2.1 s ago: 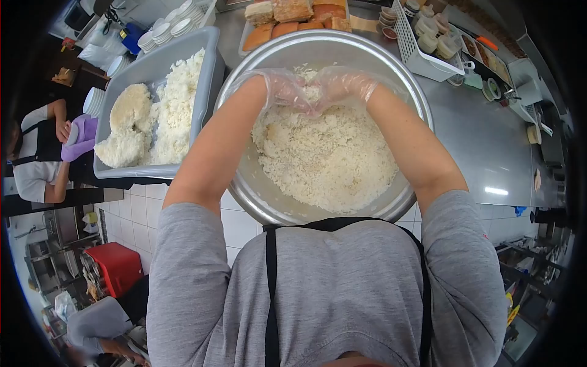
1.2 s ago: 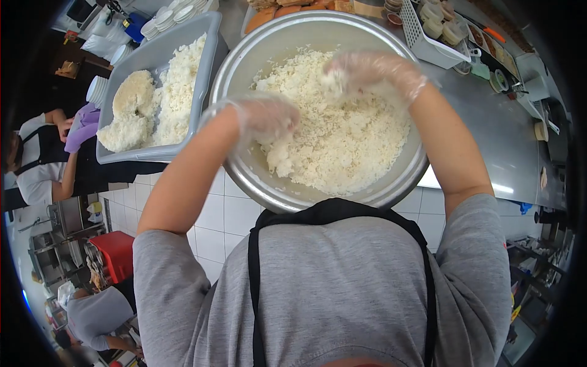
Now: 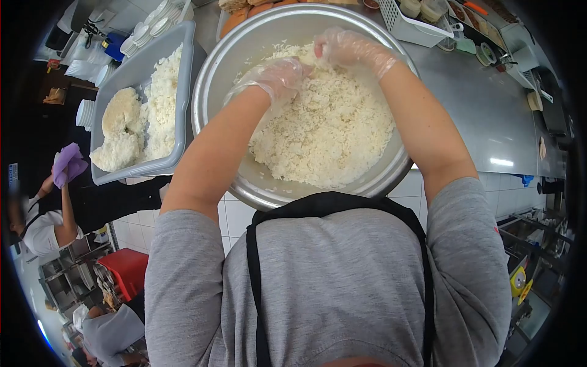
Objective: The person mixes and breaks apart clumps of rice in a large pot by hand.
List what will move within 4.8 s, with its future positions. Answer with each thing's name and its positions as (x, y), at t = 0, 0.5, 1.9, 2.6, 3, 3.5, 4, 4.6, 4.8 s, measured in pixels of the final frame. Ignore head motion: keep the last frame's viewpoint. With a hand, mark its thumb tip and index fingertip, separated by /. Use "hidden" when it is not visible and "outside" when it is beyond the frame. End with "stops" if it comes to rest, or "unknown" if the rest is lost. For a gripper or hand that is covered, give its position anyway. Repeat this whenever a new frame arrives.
left hand: (294, 89)/(309, 76) (291, 56)/(270, 39) (288, 60)/(276, 47) (297, 67)/(285, 53) (307, 80)/(292, 70) (300, 111)/(291, 86) (280, 78)/(271, 62) (273, 105)/(272, 90) (276, 120)/(278, 114)
right hand: (326, 66)/(319, 60) (298, 37)/(304, 35) (309, 50)/(314, 43) (308, 56)/(314, 52) (301, 79)/(301, 68) (309, 102)/(300, 88) (292, 68)/(300, 65) (299, 87)/(298, 86) (299, 101)/(301, 95)

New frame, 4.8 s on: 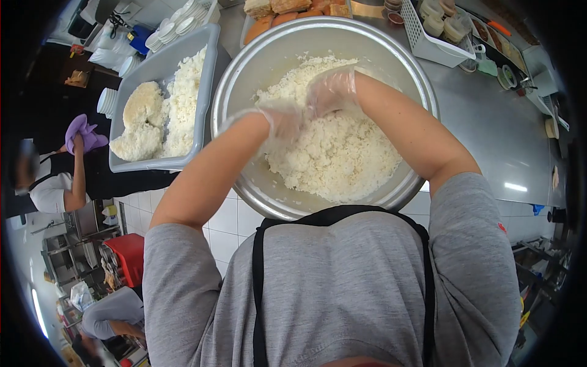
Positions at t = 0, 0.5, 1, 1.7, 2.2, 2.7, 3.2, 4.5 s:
left hand: (294, 131)/(296, 125) (304, 183)/(297, 174) (290, 171)/(291, 164) (289, 169)/(298, 157) (283, 148)/(285, 131) (289, 162)/(284, 152) (292, 163)/(285, 157) (289, 162)/(282, 159)
right hand: (317, 114)/(320, 108) (262, 115)/(262, 102) (281, 122)/(276, 112) (335, 101)/(319, 84) (315, 122)/(292, 114) (303, 105)/(295, 104) (305, 117)/(291, 110) (318, 92)/(302, 84)

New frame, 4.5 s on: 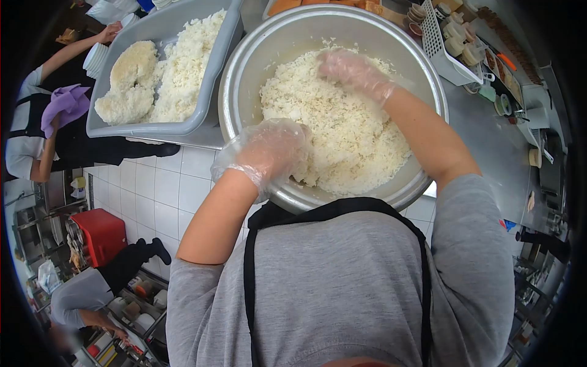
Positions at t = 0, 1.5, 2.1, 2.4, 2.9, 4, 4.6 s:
right hand: (335, 80)/(319, 70) (318, 66)/(310, 59) (303, 76)/(300, 64) (291, 85)/(291, 69) (281, 88)/(274, 76) (343, 62)/(352, 60) (321, 103)/(327, 98)

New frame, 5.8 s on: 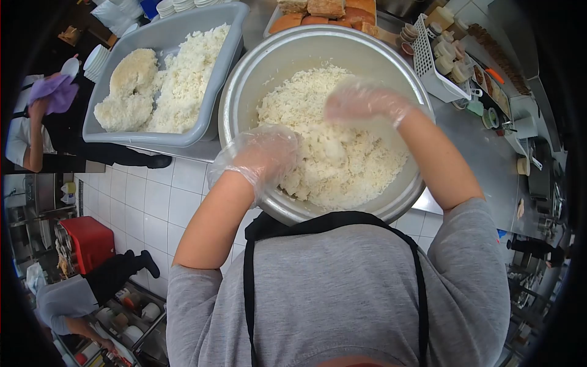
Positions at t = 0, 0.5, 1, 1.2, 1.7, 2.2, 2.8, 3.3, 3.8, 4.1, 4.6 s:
cooked white rice: (330, 138) (335, 136) (331, 137) (340, 139) (372, 152) (372, 162) (347, 216) (368, 188) (396, 200) stops
left hand: (297, 153)/(288, 146) (302, 153)/(290, 145) (295, 151)/(287, 143) (298, 154)/(292, 142) (374, 102)/(383, 92) (365, 123)/(386, 109) (370, 119)/(396, 113) (383, 121)/(406, 119) (391, 124)/(407, 120) (389, 124)/(404, 118) (393, 104)/(407, 105)
right hand: (331, 114)/(336, 112) (355, 88)/(364, 86) (350, 127)/(355, 110) (345, 168)/(342, 145) (384, 128)/(375, 114) (380, 107)/(381, 102) (370, 150)/(382, 148) (339, 361)/(342, 352) (264, 346)/(261, 342) (291, 355)/(287, 352) (249, 329)/(247, 324)

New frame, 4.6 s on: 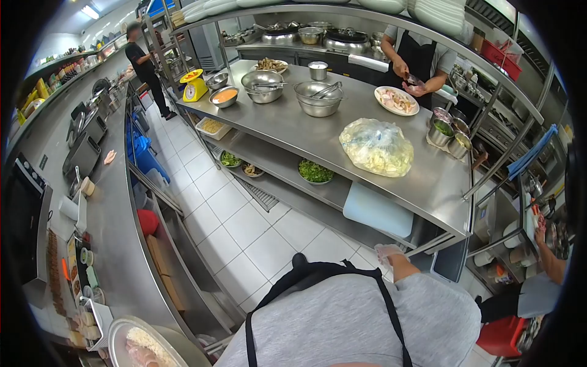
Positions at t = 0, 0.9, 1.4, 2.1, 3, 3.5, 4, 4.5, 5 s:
cooked white rice: (149, 349) (149, 349) (149, 349) (149, 349) (149, 349) (149, 349) (149, 349) (155, 362) outside
right hand: (377, 251)/(377, 257) (370, 261)/(373, 261) (353, 256)/(353, 254) (360, 258)/(360, 259) (357, 257)/(359, 259) (368, 262)/(367, 263) (360, 259)/(358, 257) (360, 260)/(359, 260) (214, 259)/(216, 258)

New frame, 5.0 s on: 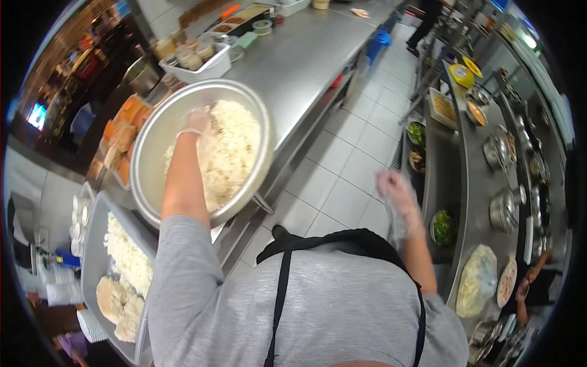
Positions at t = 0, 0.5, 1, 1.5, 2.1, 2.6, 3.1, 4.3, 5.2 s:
cooked white rice: (218, 154) (188, 123) (231, 120) (225, 126) (184, 145) (186, 148) (198, 151) (190, 141) (196, 144)
left hand: (207, 114)/(204, 107) (181, 131)/(178, 110) (186, 138)/(179, 135) (194, 143)/(189, 123) (198, 144)/(185, 123) (197, 141)/(190, 124) (220, 160)/(220, 157) (196, 136)/(188, 123) (188, 139)/(186, 136)
right hand: (380, 181)/(378, 181) (197, 129)/(196, 117) (191, 116)/(190, 111) (192, 121)/(192, 118) (198, 121)/(201, 119) (196, 136)/(191, 130) (217, 154)/(214, 150) (197, 128)/(193, 124) (201, 141)/(200, 138)

